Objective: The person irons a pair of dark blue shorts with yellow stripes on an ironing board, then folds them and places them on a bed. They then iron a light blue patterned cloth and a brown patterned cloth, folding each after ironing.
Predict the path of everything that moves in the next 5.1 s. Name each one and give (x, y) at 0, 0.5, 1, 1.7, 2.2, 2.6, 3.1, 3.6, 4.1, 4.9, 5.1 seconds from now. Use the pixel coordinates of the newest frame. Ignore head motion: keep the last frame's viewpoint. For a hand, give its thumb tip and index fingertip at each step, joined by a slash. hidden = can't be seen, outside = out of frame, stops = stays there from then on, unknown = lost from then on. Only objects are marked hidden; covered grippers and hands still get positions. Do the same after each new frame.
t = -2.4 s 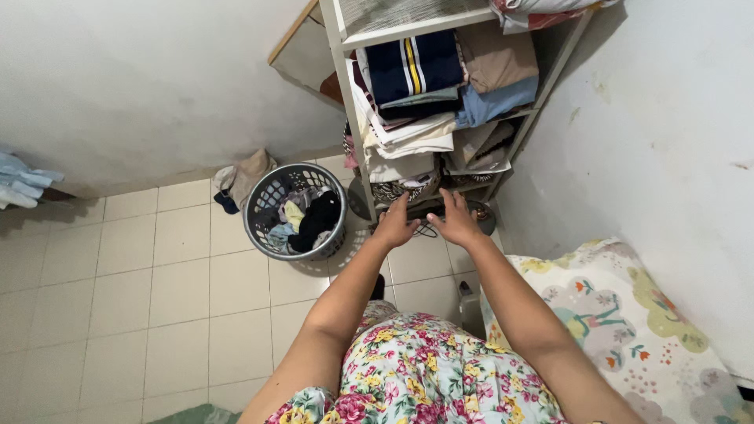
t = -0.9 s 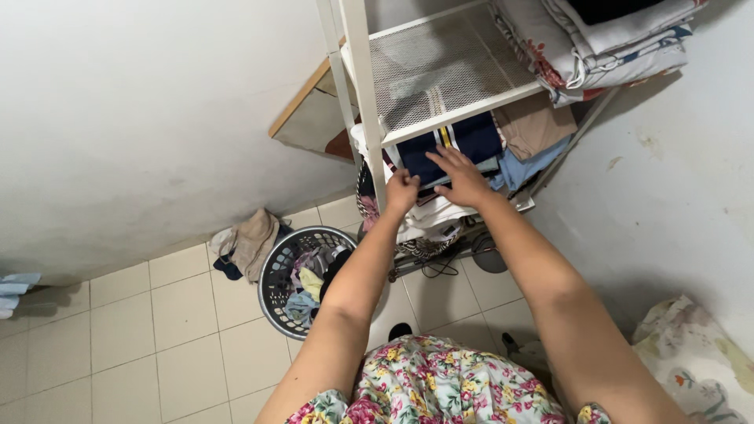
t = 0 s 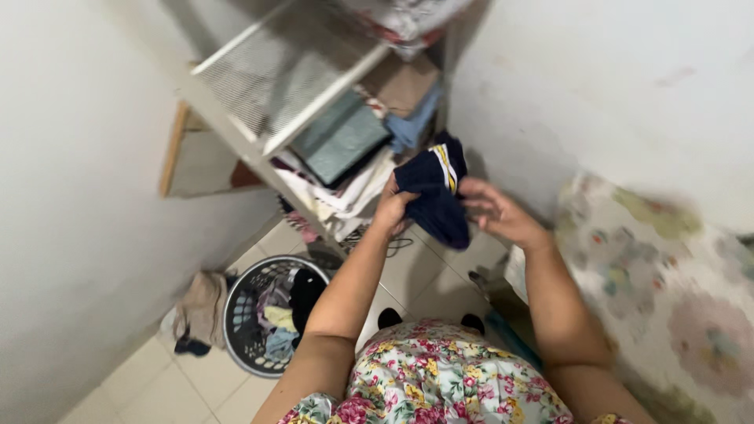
navy pants with yellow and white stripes: (434, 188) (608, 255) (691, 323) (744, 322) (703, 274) outside (744, 318) (683, 310) outside (720, 315) (716, 320)
left hand: (420, 195)/(415, 167) (590, 262)/(605, 203) (595, 314)/(588, 287) outside outside/(725, 246) outside (643, 213)/(641, 192) (578, 241)/(550, 218) (638, 198)/(613, 159) (710, 311)/(726, 286) (711, 315)/(724, 292)
right hand: (478, 221)/(468, 184) (652, 262)/(674, 244) outside outside (740, 337)/(753, 329) outside outside outside outside outside (741, 346)/outside

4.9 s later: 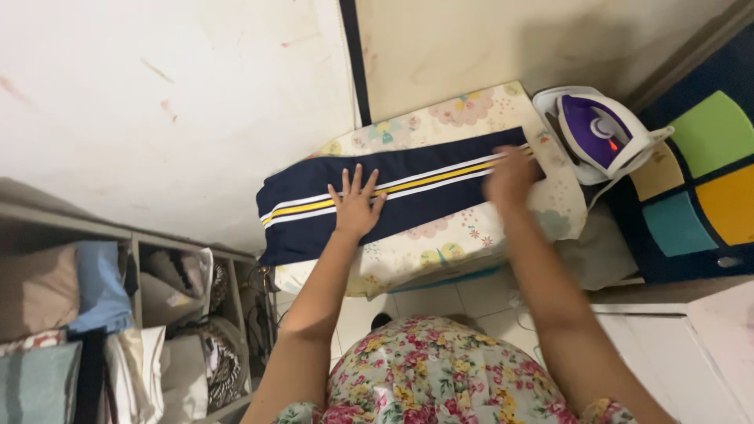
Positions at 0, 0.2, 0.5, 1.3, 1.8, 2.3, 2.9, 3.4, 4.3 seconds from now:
navy pants with yellow and white stripes: (395, 188) (401, 190) (396, 186) (408, 177) (388, 187) stops
purple and white iron: (602, 132) (602, 132) (602, 132) (603, 130) (587, 127) (434, 199) (407, 209) (478, 184) (450, 188)
left hand: (385, 196)/(376, 171) (390, 195)/(382, 172) (378, 192)/(362, 172) (395, 149)/(390, 153) (422, 210)/(396, 190) (289, 216)/(282, 222) (312, 237)/(305, 230) (343, 243)/(316, 232) (312, 235)/(301, 233)
right hand: (500, 159)/(499, 149) (421, 192)/(417, 166) (522, 152)/(529, 133) (576, 116)/(590, 92) (566, 112)/(573, 90) (405, 204)/(405, 188) (376, 225)/(372, 212) (450, 193)/(447, 177) (424, 197)/(419, 181)

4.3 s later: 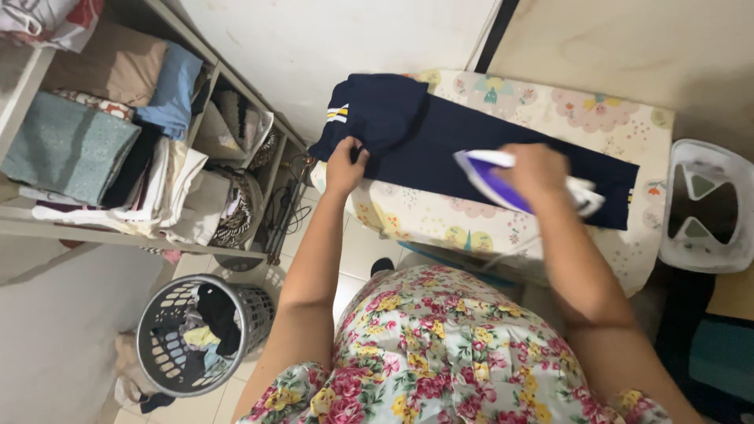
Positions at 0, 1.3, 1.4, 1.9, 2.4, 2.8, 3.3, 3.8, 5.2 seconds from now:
purple and white iron: (524, 183) (605, 166) (589, 173) (636, 184) (511, 189) (629, 199) (693, 224) (647, 198) (738, 234)
left hand: (367, 152)/(358, 143) (444, 153)/(431, 118) (463, 155)/(457, 123) (468, 156)/(462, 125) (389, 126)/(369, 110) (410, 126)/(393, 118) (483, 176)/(462, 130) (477, 133)/(466, 129) (484, 171)/(481, 144)
right hand: (492, 176)/(498, 158) (572, 157)/(584, 134) (561, 172)/(564, 144) (605, 166)/(629, 153) (481, 186)/(488, 171) (597, 182)/(622, 170) (660, 206)/(686, 191) (617, 181)/(637, 165) (608, 178)/(621, 178)

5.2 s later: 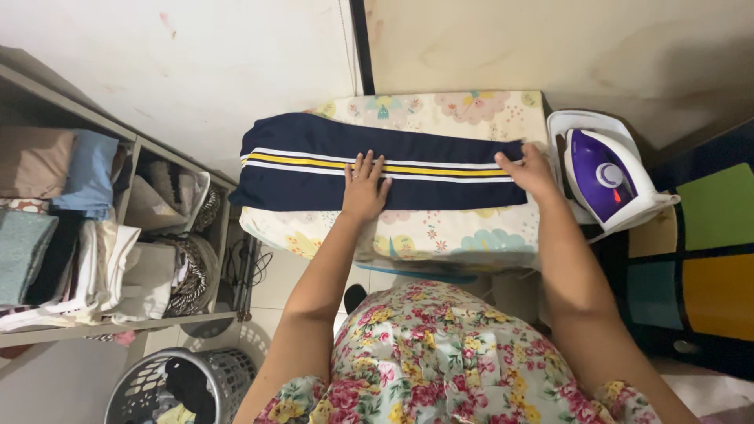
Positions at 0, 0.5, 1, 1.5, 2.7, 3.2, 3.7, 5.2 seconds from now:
purple and white iron: (613, 180) (613, 180) (603, 164) (389, 186) (415, 160) (403, 196) (491, 183) (607, 176)
left hand: (390, 180)/(381, 157) (414, 173)/(405, 145) (408, 184)/(402, 155) (307, 189)/(293, 169) (302, 192)/(279, 173) (338, 181)/(335, 158) (349, 175)/(340, 153) (422, 160)/(413, 134)
right hand: (500, 160)/(513, 157) (535, 163)/(549, 160) (596, 148)/(607, 125) (361, 193)/(371, 171) (399, 169)/(407, 145) (390, 213)/(389, 194) (470, 184)/(485, 167) (510, 163)/(533, 164)

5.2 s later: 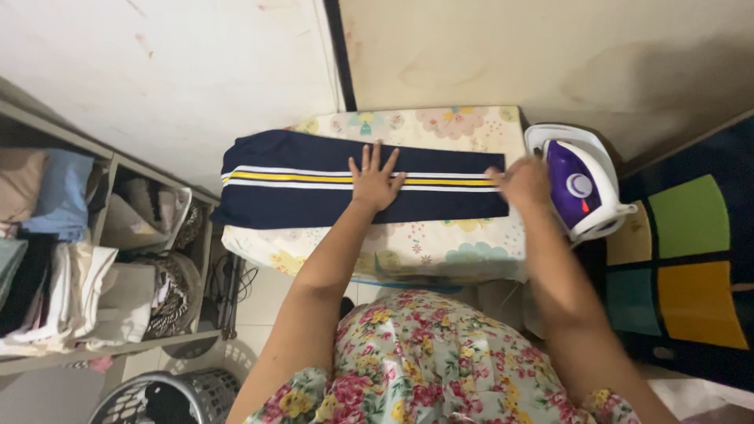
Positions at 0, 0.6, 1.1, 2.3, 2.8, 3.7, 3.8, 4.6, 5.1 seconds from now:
navy pants with yellow and white stripes: (363, 180) (386, 186) (337, 184) (373, 184) stops
purple and white iron: (582, 188) (582, 188) (582, 188) (576, 179) (425, 183) (476, 206) (456, 203) (447, 167) (528, 153)
left hand: (405, 174)/(395, 149) (463, 230)/(465, 201) (350, 187)/(347, 181) (381, 198)/(382, 174) (378, 200)/(378, 178) (357, 197)/(376, 179) (357, 198)/(376, 179) (379, 210)/(376, 180) (378, 208)/(374, 179)
right hand: (491, 176)/(512, 177) (515, 159)/(523, 147) (404, 183)/(404, 167) (568, 157)/(578, 135) (406, 176)/(414, 162) (446, 205)/(451, 191) (427, 205)/(430, 190) (423, 165)/(432, 146) (477, 136)/(485, 124)

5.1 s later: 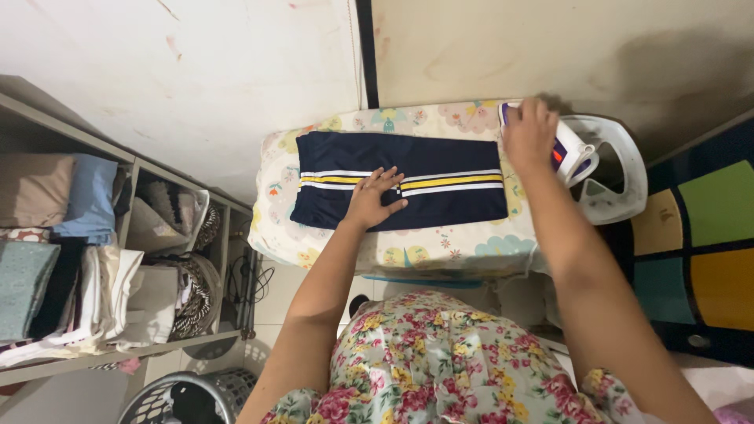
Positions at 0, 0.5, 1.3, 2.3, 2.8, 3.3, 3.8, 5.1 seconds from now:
navy pants with yellow and white stripes: (401, 181) (425, 186) (389, 184) (407, 192) (407, 192) (407, 192) (407, 192) (389, 141)
purple and white iron: (556, 144) (548, 142) (548, 142) (396, 181) (437, 164) (478, 156) (463, 221) (540, 199)
left hand: (406, 205)/(401, 175) (426, 206)/(422, 183) (352, 189)/(338, 176) (360, 216)/(349, 215) (358, 220)/(363, 183) (356, 215)/(362, 181) (369, 184)/(371, 164) (398, 175)/(411, 152)
right hand: (504, 128)/(512, 117) (506, 156)/(507, 145) (425, 172)/(439, 162) (366, 191)/(384, 168) (414, 179)/(424, 158) (456, 166)/(466, 144) (445, 240)/(446, 223) (510, 204)/(528, 181)

